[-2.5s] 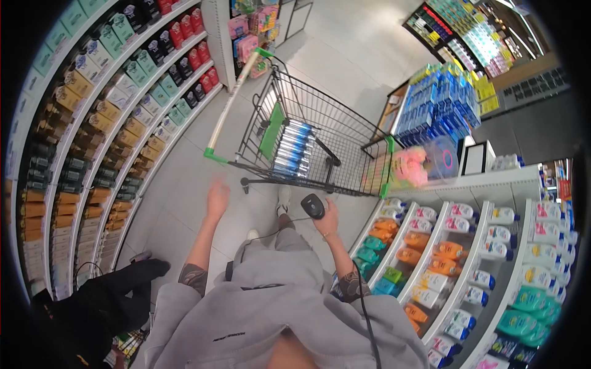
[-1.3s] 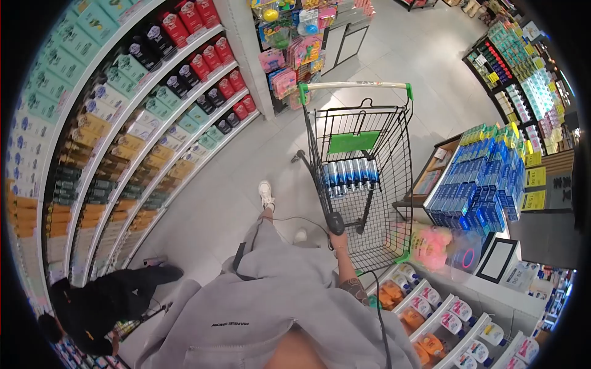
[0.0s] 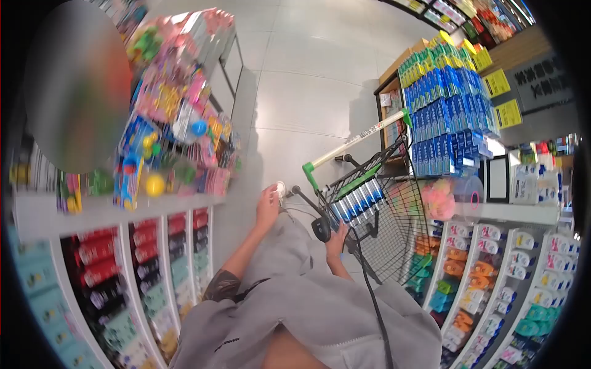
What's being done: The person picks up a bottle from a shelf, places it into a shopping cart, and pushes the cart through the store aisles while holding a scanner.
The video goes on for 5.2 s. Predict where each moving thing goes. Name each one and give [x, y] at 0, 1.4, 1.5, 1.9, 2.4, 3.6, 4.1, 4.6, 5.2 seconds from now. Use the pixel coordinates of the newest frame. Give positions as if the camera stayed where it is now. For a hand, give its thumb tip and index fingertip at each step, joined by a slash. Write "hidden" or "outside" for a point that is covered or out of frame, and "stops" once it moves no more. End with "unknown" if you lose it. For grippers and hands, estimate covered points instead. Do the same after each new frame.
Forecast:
wire shopping cart with green trim: [374, 208] [403, 173] [403, 175] [413, 186] [415, 223] [430, 286] [430, 307] [419, 332] [402, 362]
black corded barcode scanner: [321, 229] [323, 198] [321, 203] [328, 208] [347, 234] [368, 264] [364, 296] [363, 318] [355, 346]
blue and silver spray bottle: [342, 216] [370, 182] [371, 183] [380, 194] [380, 225] [400, 286] [401, 305] [392, 328] [379, 357]
left hand: [277, 195]/[276, 188] [367, 140]/[359, 139] [367, 142]/[360, 141] [374, 155]/[365, 155] [423, 156]/[421, 158] [450, 225]/[451, 221] [448, 257]/[448, 254] [443, 281]/[444, 281] [434, 314]/[434, 313]
right hand: [326, 234]/[329, 229] [321, 203]/[320, 206] [312, 201]/[311, 205] [329, 199]/[321, 197] [352, 226]/[343, 229] [371, 257]/[367, 261] [369, 289]/[363, 290] [369, 312]/[364, 312] [361, 343]/[357, 342]

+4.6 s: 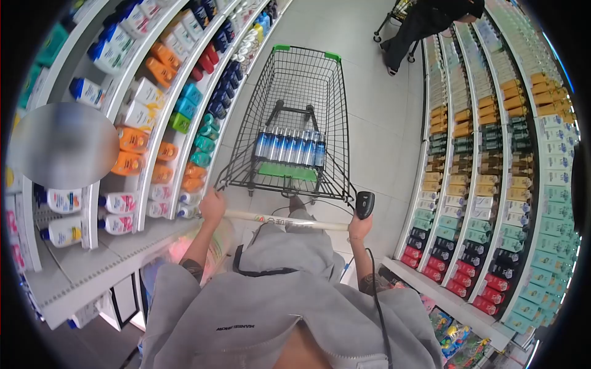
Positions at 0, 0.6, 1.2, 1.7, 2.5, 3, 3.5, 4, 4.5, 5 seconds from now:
wire shopping cart with green trim: [292, 138] [311, 82] [323, 47] [331, 21] [331, 4] outside outside outside outside outside
black corded barcode scanner: [365, 204] [374, 149] [377, 102] [379, 66] [379, 40] [378, 35] [378, 31] [378, 26] [380, 17] [382, 3]
blue and silver spray bottle: [319, 151] [338, 95] [346, 59] [350, 31] [349, 11] [347, 7] [347, 4] [347, 1] [347, 1] outside
left hand: [218, 192]/[212, 186] [232, 130]/[228, 128] [250, 80]/[245, 79] [265, 43]/[262, 43] [277, 18]/[272, 18] [279, 11]/[275, 12] [281, 8]/[276, 8] [283, 4]/[278, 5] unknown
right hand: [356, 209]/[362, 211] [367, 152]/[371, 156] [374, 108]/[380, 105] [376, 72]/[381, 68] [377, 43]/[381, 41] [376, 38]/[380, 37] [375, 34]/[379, 32] [374, 29]/[378, 28] [376, 19]/[380, 19] [380, 5]/[383, 5]

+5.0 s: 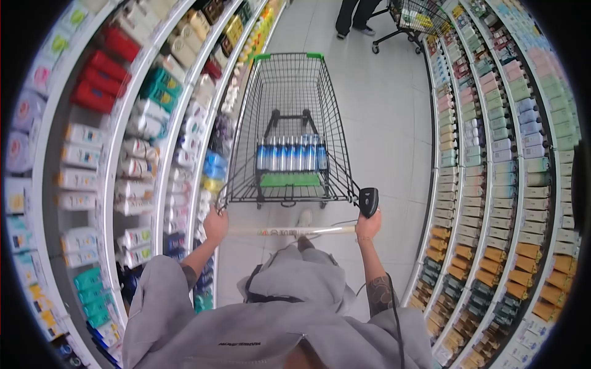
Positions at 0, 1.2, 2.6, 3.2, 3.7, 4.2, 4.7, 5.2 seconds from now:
wire shopping cart with green trim: [291, 143] [290, 57] [292, 24] [292, 18] [294, 13] [298, 1] stops
black corded barcode scanner: [368, 201] [348, 70] [381, 49] [361, 9] outside outside outside outside
blue and silver spray bottle: [321, 155] [316, 72] [315, 38] [313, 32] [314, 26] [315, 16] stops
left hand: [221, 211]/[215, 209] [222, 73]/[218, 73] [301, 20]/[299, 21] [301, 12]/[297, 14] [301, 2]/[297, 1] outside outside [315, 9]/[311, 11]
right hand: [364, 210]/[370, 207] [343, 73]/[347, 75] [381, 50]/[386, 53] [361, 10]/[365, 13] outside outside outside outside

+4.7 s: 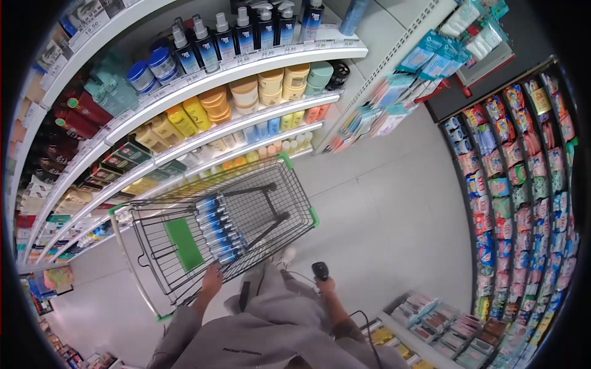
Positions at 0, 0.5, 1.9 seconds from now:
black corded barcode scanner: [319, 270] [297, 279] [303, 279]
left hand: [220, 273]/[218, 266] [229, 255]/[227, 248] [233, 249]/[233, 244]
right hand: [313, 278]/[317, 281] [298, 285]/[304, 282] [307, 285]/[311, 282]

